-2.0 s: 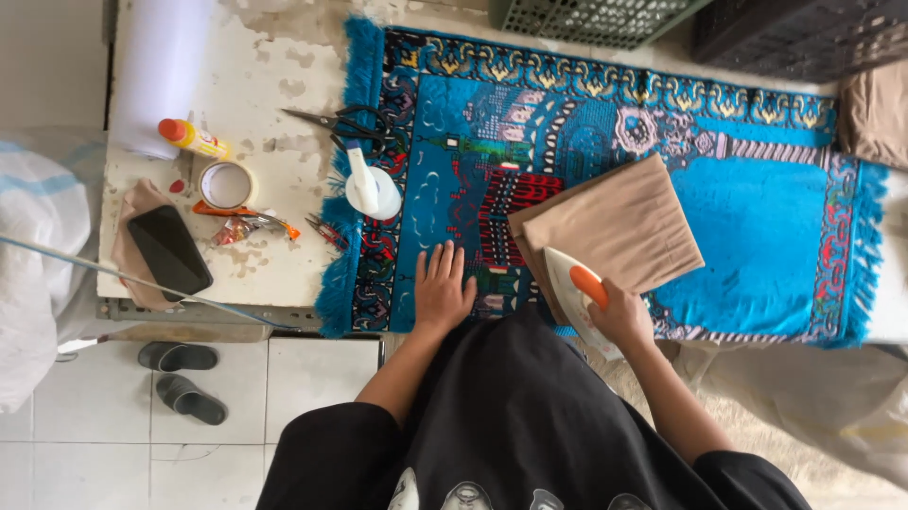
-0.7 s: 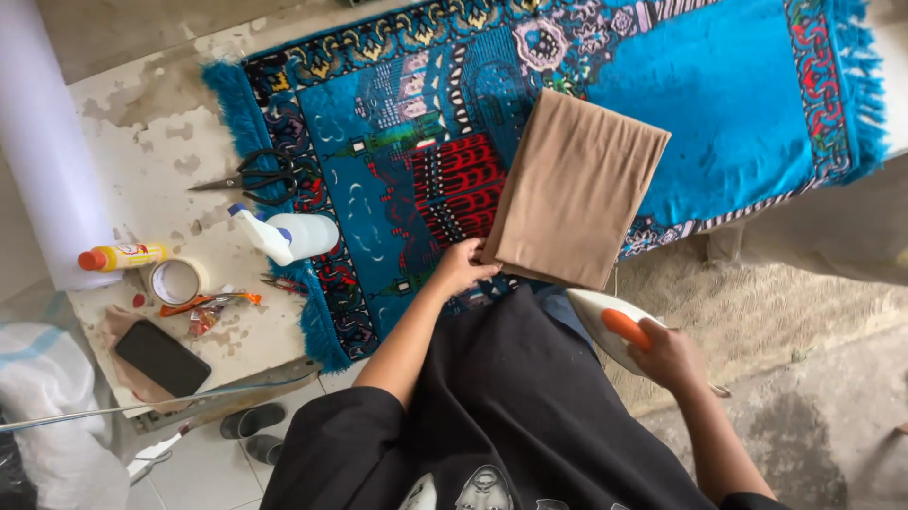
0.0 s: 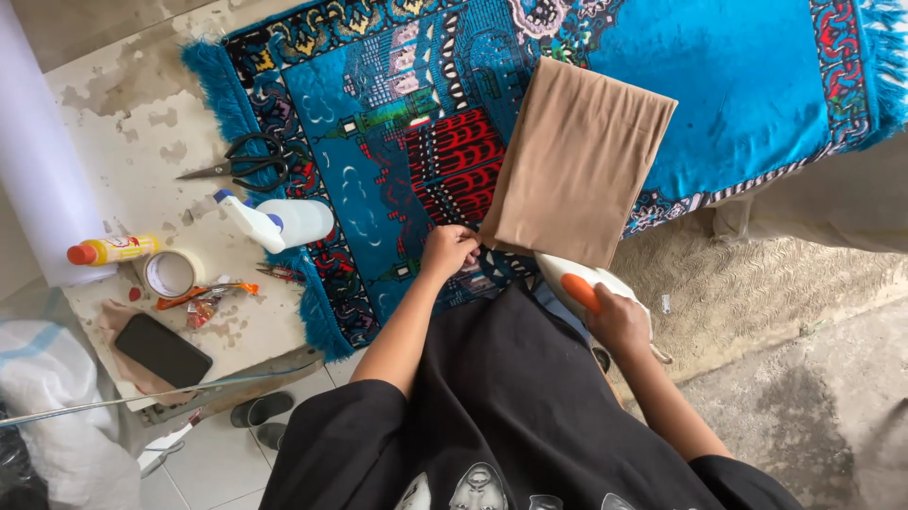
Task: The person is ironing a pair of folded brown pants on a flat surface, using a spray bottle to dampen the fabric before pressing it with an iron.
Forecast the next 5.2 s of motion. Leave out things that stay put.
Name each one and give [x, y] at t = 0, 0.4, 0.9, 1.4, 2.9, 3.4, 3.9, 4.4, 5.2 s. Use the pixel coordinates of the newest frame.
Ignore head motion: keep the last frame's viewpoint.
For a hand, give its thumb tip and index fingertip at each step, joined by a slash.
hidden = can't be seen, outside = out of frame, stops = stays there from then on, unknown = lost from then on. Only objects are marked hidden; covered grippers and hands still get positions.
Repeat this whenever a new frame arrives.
white iron with orange handle: [589, 295] [565, 288] [691, 300] [569, 167] [572, 105] [571, 102] [548, 196] [575, 113] [566, 125]
left hand: [474, 244]/[481, 240] [478, 248]/[483, 243] [502, 242]/[493, 234] [501, 232]/[491, 239] [499, 238]/[489, 240] stops
right hand: [588, 308]/[597, 295] [561, 299]/[564, 286] [697, 325]/[711, 327] [564, 173]/[579, 158] [563, 93]/[580, 74] [566, 93]/[585, 78] [550, 204]/[552, 174] [570, 100]/[584, 78] [563, 121]/[573, 92]

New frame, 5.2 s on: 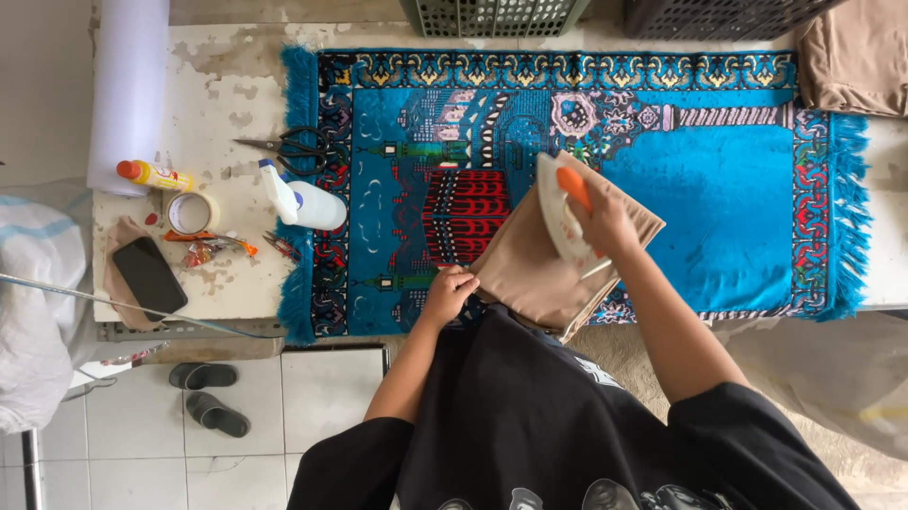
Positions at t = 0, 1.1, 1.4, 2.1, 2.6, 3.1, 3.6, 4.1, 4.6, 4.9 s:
white iron with orange handle: [567, 205] [534, 251] [587, 188] [591, 182] [539, 216] [529, 245] [604, 191] [624, 213] [648, 238] [637, 207]
left hand: [481, 281]/[478, 282] [482, 280]/[478, 278] [480, 279]/[474, 278] [480, 280]/[473, 276] [480, 279]/[476, 279] [479, 277]/[477, 279] [479, 277]/[476, 276] [480, 277]/[476, 275] [477, 276]/[474, 276] [503, 290]/[479, 268]
right hand: [565, 201]/[581, 182] [532, 252]/[551, 228] [586, 166]/[607, 159] [591, 161]/[611, 150] [540, 223]/[551, 199] [529, 247]/[540, 219] [605, 173]/[622, 161] [623, 192]/[638, 181] [653, 222]/[671, 221] [642, 181]/[660, 186]

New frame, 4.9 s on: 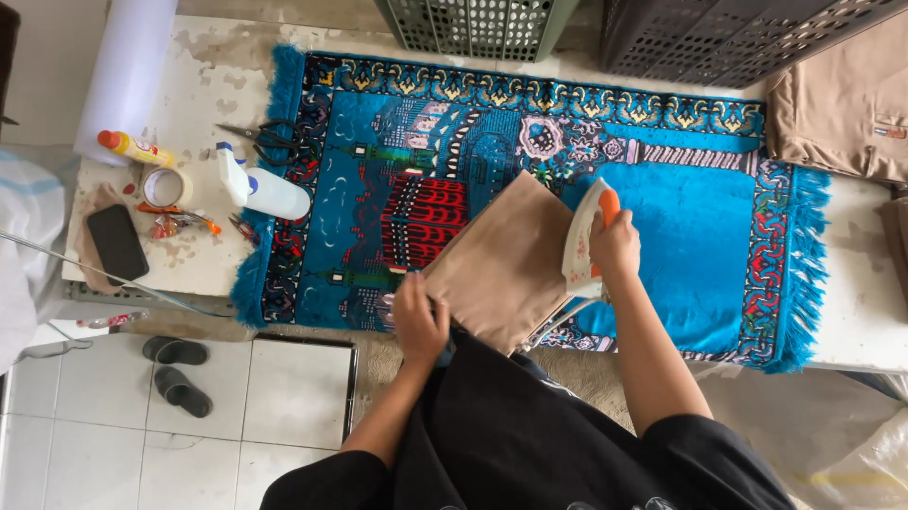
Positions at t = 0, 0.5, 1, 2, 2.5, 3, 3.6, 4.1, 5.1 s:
white iron with orange handle: [590, 238] [592, 244] [580, 291] [600, 347] [569, 274] [563, 282] [560, 297] [567, 295] [588, 258]
folded brown pants: [515, 262] [515, 262] [514, 268] [529, 294] stops
left hand: [443, 300]/[422, 274] [508, 378]/[521, 350] [470, 328]/[472, 297] [479, 323]/[458, 317] [470, 328]/[451, 313] [472, 327]/[455, 312] [471, 329]/[454, 313] [472, 326]/[455, 313] [464, 330]/[453, 313]
right hand: [596, 213]/[614, 221] [598, 221]/[616, 227] [583, 281]/[602, 288] [611, 353]/[619, 349] [568, 261]/[587, 262] [562, 272]/[585, 266] [557, 298]/[578, 294] [562, 296]/[588, 286] [590, 244]/[610, 247]

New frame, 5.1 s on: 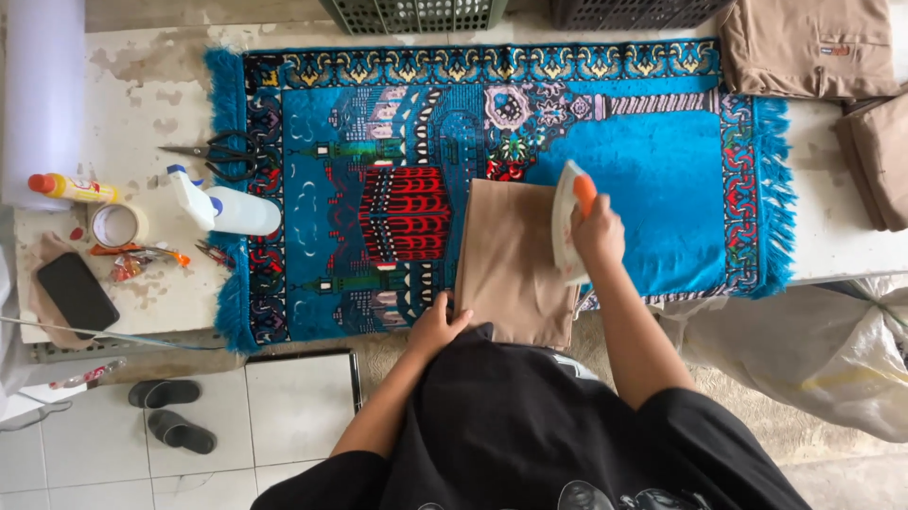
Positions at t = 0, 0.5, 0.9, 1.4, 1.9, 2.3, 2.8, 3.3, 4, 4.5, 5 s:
white iron with orange handle: [575, 220] [581, 254] [604, 247] [591, 233] [566, 216] [563, 246] [558, 249] [565, 220] [565, 226] [574, 212] [563, 261]
left hand: [467, 313]/[452, 298] [468, 314]/[453, 298] [466, 314]/[451, 300] [469, 312]/[454, 297] [472, 330]/[454, 299] [469, 326]/[453, 307] [446, 308]/[435, 297] [367, 366]/[367, 365] [471, 295]/[453, 256] [472, 302]/[453, 257] [466, 291]/[454, 256]
right hand: [575, 206]/[595, 206] [585, 249]/[602, 250] [616, 236]/[627, 244] [601, 219]/[611, 215] [567, 198]/[587, 188] [566, 236]/[592, 217] [560, 238]/[578, 218] [575, 195]/[591, 180] [570, 209]/[588, 192] [574, 187]/[594, 175] [562, 254]/[579, 235]

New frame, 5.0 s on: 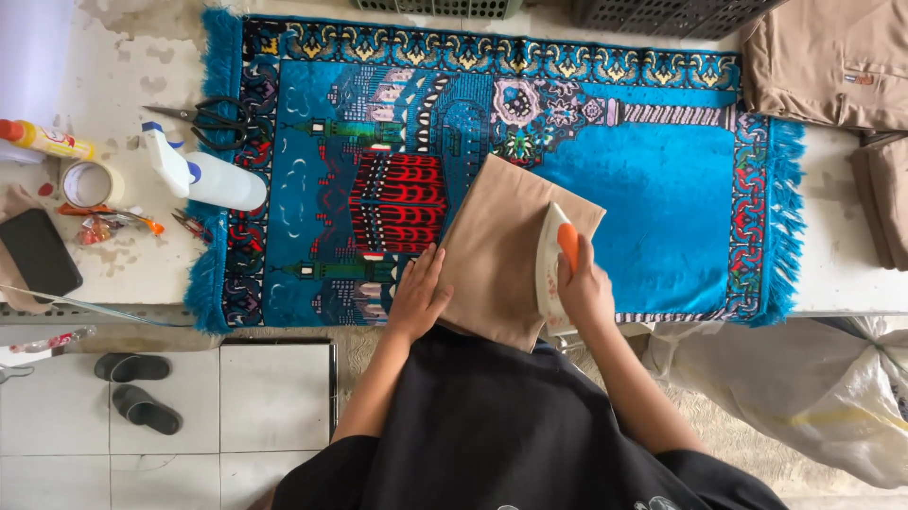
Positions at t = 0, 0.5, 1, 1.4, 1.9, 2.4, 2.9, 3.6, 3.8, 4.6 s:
white iron with orange handle: [559, 265] [582, 251] [590, 214] [562, 254] [542, 276] [537, 283] [561, 270] [533, 295] [557, 238] [550, 239]
right hand: [559, 257]/[578, 239] [583, 242]/[603, 221] [594, 191]/[610, 177] [562, 247]/[586, 225] [544, 270]/[574, 251] [537, 275]/[563, 254] [555, 259]/[577, 237] [534, 289]/[557, 267] [553, 222]/[581, 203] [547, 225]/[576, 205]

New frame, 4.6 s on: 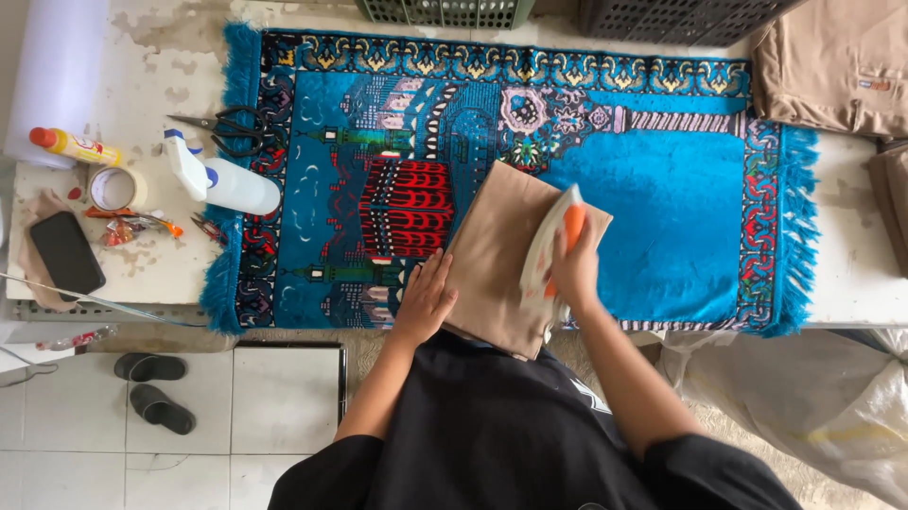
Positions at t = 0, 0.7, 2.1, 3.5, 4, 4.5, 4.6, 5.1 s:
white iron with orange handle: [556, 245] [549, 277] [617, 258] [601, 281] [633, 261] [591, 247] [583, 264] [596, 262]
right hand: [553, 231]/[583, 211] [547, 264]/[572, 244] [631, 243]/[650, 231] [611, 265]/[626, 251] [645, 240]/[664, 229] [593, 224]/[614, 210] [589, 247]/[609, 233] [601, 244]/[617, 231]

